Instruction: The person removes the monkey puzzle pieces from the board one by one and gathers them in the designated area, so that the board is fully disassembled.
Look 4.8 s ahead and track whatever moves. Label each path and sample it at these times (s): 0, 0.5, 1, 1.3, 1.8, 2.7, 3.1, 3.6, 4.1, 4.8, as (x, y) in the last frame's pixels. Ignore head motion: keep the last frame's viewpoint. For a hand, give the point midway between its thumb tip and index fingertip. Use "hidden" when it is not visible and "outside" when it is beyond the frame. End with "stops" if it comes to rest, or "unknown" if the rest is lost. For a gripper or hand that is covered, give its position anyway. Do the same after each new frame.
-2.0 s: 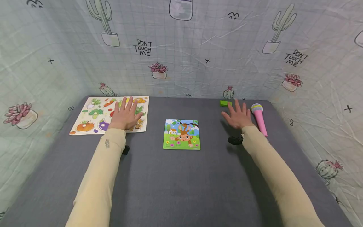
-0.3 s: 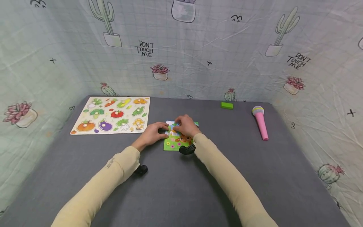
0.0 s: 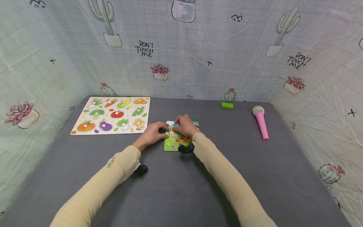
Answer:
sky and leaves corner puzzle piece: (172, 125) (172, 125) (173, 125) (177, 123) (207, 116) stops
right hand: (173, 126) (172, 125) (170, 126) (176, 121) (205, 115) (210, 119) (211, 121) (210, 120) (202, 117) (177, 127)

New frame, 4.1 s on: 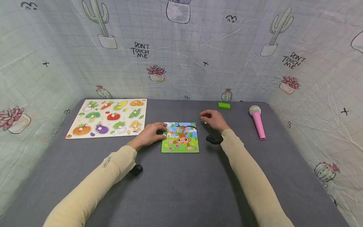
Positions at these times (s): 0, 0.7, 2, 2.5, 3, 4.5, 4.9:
branch and monkey tail puzzle piece: (180, 127) (180, 127) (179, 127) (181, 127) (199, 118) (216, 119) (216, 119)
right hand: (199, 117) (174, 128) (177, 129) (179, 127) (198, 118) (218, 120) (219, 121)

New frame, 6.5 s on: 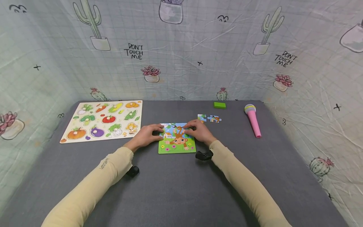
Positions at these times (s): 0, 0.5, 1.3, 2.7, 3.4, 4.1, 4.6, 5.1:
branch and cloud corner puzzle piece: (187, 128) (187, 128) (187, 128) (188, 127) (194, 121) (221, 113) (229, 118) (228, 119)
right hand: (183, 131) (181, 132) (181, 132) (181, 130) (190, 122) (218, 114) (229, 118) (229, 119)

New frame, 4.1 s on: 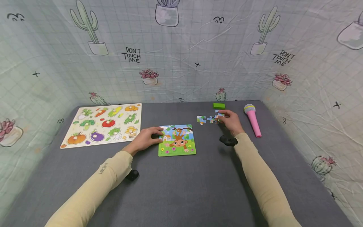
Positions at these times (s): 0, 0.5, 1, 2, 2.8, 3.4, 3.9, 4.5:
branch and cloud corner puzzle piece: (220, 114) (228, 118) stops
right hand: (217, 114) (228, 118) (228, 120) (226, 121) (171, 135) (166, 139) stops

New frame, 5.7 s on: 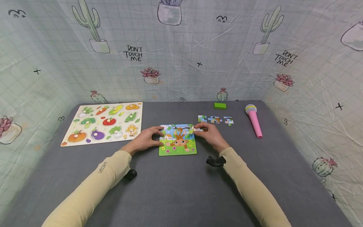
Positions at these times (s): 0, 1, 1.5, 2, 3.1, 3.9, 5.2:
right hand: (193, 130) (203, 128) (202, 128) (203, 130) (177, 135) (173, 140) (173, 139)

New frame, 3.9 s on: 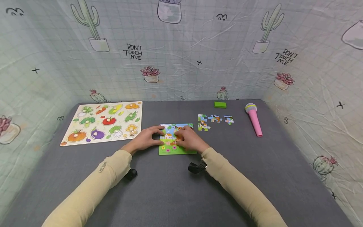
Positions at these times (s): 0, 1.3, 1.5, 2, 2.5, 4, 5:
monkey body puzzle piece: (178, 137) (178, 137) (178, 137) (178, 136) (186, 133) (218, 127) (218, 128)
right hand: (174, 139) (173, 138) (173, 138) (174, 136) (182, 134) (217, 129) (203, 126)

